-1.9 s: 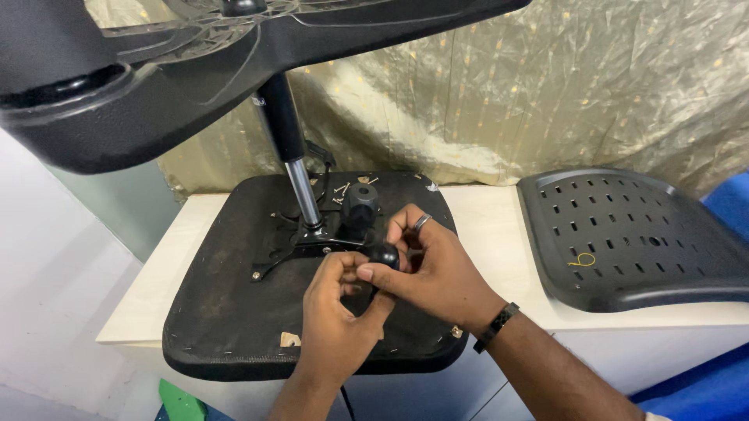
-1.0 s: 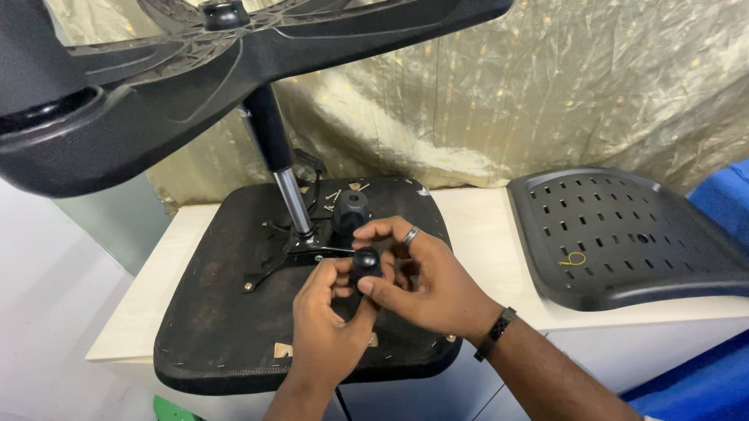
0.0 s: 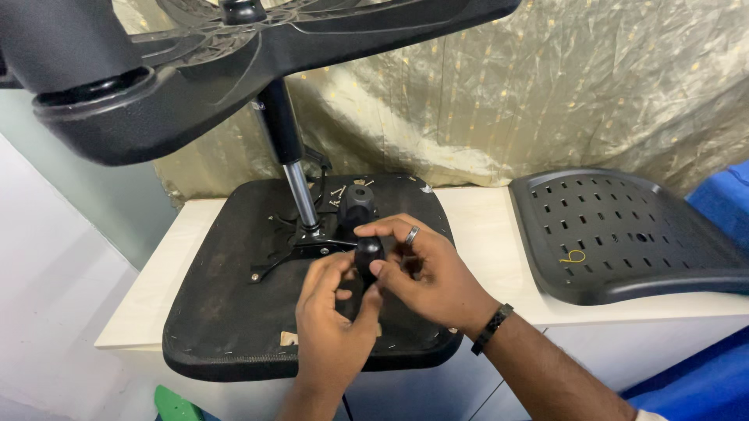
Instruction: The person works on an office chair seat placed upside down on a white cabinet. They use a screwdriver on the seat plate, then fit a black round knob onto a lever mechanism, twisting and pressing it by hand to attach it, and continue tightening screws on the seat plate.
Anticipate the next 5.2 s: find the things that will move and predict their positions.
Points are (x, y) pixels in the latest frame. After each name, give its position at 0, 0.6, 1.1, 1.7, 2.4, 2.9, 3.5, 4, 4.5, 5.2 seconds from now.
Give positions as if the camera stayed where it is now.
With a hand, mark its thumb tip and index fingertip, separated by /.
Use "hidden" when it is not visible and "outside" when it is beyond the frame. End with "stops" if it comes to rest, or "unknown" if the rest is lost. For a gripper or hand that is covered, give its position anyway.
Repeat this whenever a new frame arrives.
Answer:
left hand: (377, 284)/(362, 250) (386, 290)/(361, 259) (380, 284)/(360, 257) (375, 281)/(368, 264) (373, 294)/(375, 284) (376, 290)/(381, 286) (376, 305)/(374, 301) (378, 304)/(375, 301) (378, 284)/(375, 270) (369, 283)/(369, 276)
right hand: (374, 271)/(358, 235) (355, 276)/(368, 246) (360, 268)/(366, 241) (360, 270)/(352, 238) (341, 281)/(332, 241) (341, 265)/(381, 247) (339, 282)/(373, 248) (349, 265)/(349, 233) (340, 272)/(334, 247) (353, 271)/(332, 233)

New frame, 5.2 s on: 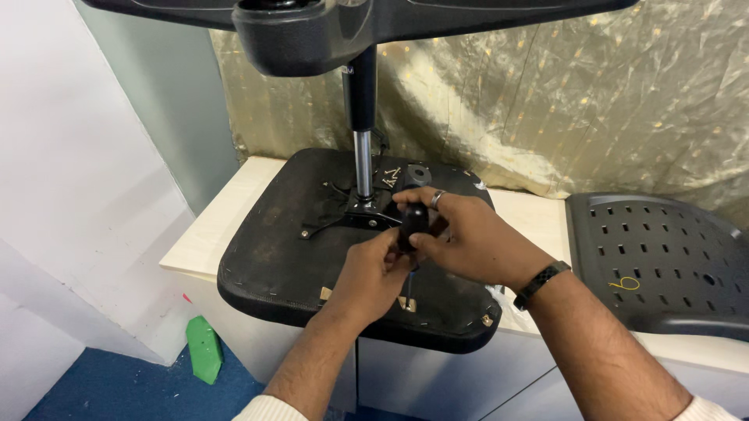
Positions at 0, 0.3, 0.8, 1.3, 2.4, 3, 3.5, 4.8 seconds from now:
black-handled screwdriver: (414, 227) (402, 229) (408, 231) (415, 225) (430, 236) (421, 239) (426, 246) (410, 237)
left hand: (416, 258)/(417, 252) (415, 265)/(404, 254) (419, 265)/(413, 249) (419, 262)/(417, 244) (385, 284)/(376, 304) (398, 305)/(403, 313) (397, 305)/(401, 311) (412, 305)/(400, 309)
right hand: (409, 241)/(394, 202) (391, 249)/(403, 211) (402, 248)/(402, 214) (407, 239)/(402, 205) (426, 242)/(425, 205) (421, 256)/(413, 224) (413, 245)/(413, 222) (401, 241)/(427, 221)

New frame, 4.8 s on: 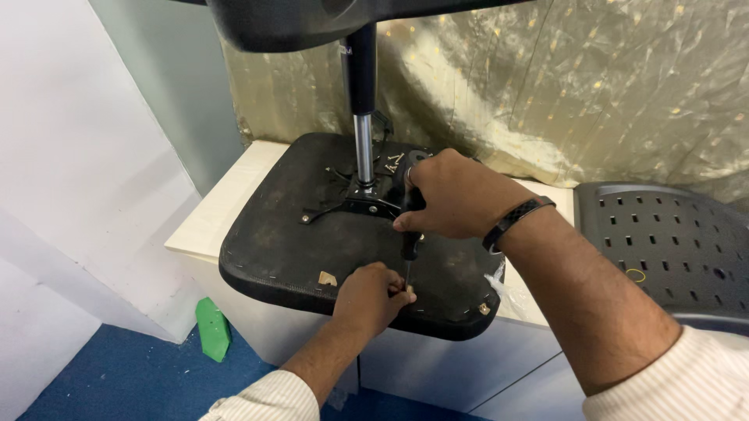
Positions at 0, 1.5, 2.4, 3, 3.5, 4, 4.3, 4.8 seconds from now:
black-handled screwdriver: (411, 222) (412, 244) (428, 217) (450, 210) (394, 245) (364, 222) (354, 222) (352, 218)
left hand: (412, 292)/(400, 296) (432, 254)/(422, 252) (427, 252)/(424, 228) (434, 237)/(430, 218) (399, 251)/(377, 274) (372, 242)/(362, 262) (365, 246)/(355, 262) (364, 239)/(354, 259)
right hand: (401, 226)/(428, 207) (415, 236)/(447, 240) (408, 230)/(432, 214) (484, 174)/(469, 168) (446, 222)/(448, 216) (432, 205)/(428, 171) (432, 185)/(419, 160) (437, 191)/(436, 183)

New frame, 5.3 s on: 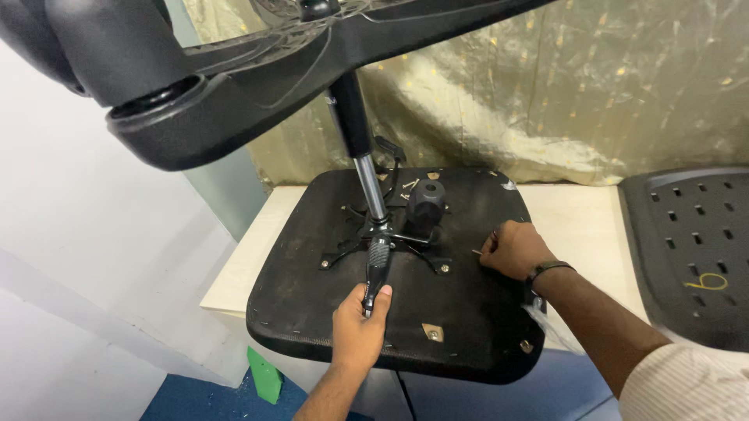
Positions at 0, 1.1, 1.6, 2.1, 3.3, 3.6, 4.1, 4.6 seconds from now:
black-handled screwdriver: (377, 267) (254, 306) (269, 266) (294, 249) (370, 233) (367, 240) (358, 246) (357, 255)
small metal screw: (476, 251) hidden (362, 320) (367, 321) stops
left hand: (388, 288)/(386, 308) (279, 325)/(281, 311) (292, 284)/(299, 274) (314, 276)/(324, 264) (372, 327)/(370, 317) stops
right hand: (487, 255)/(493, 256) (352, 317)/(353, 311) (363, 329)/(365, 315) (371, 332)/(374, 320) (350, 259)/(377, 195) (351, 270)/(377, 199) (346, 274)/(360, 204) (349, 280)/(353, 215)

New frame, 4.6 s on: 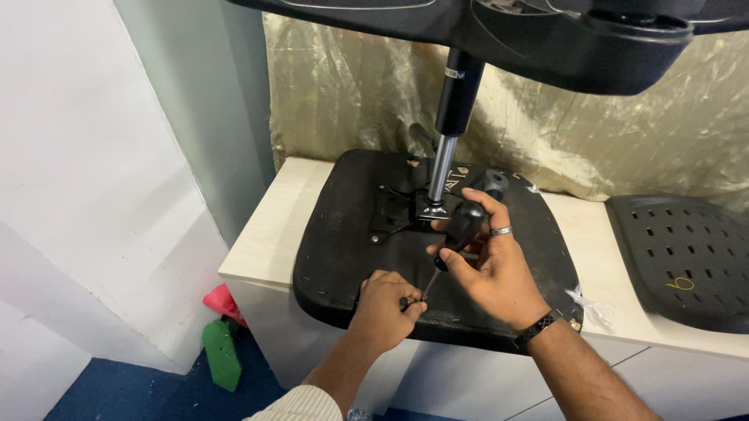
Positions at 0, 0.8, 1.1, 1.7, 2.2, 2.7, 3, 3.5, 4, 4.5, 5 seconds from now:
black-handled screwdriver: (461, 230) (455, 230) (462, 238) (462, 241) (463, 238) (459, 233) (464, 231) (456, 237) (455, 240) (456, 249) (457, 243)
left hand: (423, 307)/(419, 302) (427, 307)/(422, 301) (426, 303)/(421, 301) (456, 284)/(438, 262) (463, 270)/(440, 255) (461, 270)/(446, 250) (463, 268)/(448, 245) (455, 269)/(451, 248) (420, 196)/(423, 190) (461, 123)/(445, 111) (466, 122)/(443, 106)
right hand: (445, 254)/(464, 193) (442, 245)/(462, 192) (437, 252)/(464, 197) (433, 244)/(473, 226) (446, 228)/(457, 219) (458, 235)/(466, 206) (453, 230)/(447, 213) (446, 233)/(456, 222) (445, 239)/(448, 219) (445, 249)/(449, 231) (448, 241)/(450, 223)

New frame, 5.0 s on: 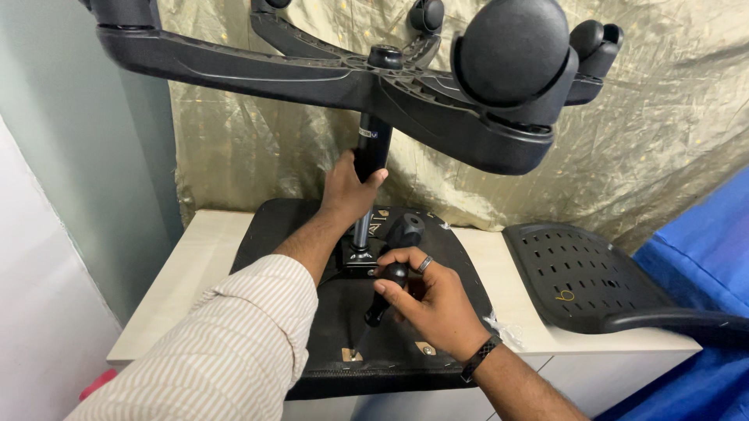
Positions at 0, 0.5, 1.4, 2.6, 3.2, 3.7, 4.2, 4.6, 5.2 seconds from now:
black-handled screwdriver: (387, 287) (388, 280) (401, 278) (385, 263) (377, 273) stops
left hand: (385, 172)/(363, 158) (387, 170)/(365, 155) (404, 327)/(389, 288) (386, 295)/(382, 269) (383, 304)/(369, 264) (384, 301)/(370, 261) (388, 308)/(373, 263) stops
right hand: (379, 286)/(379, 268) (378, 278)/(378, 260) (373, 274)/(414, 270) (385, 273)/(385, 244) (370, 279)/(375, 243) (383, 277)/(370, 249) (368, 291)/(367, 264) stops

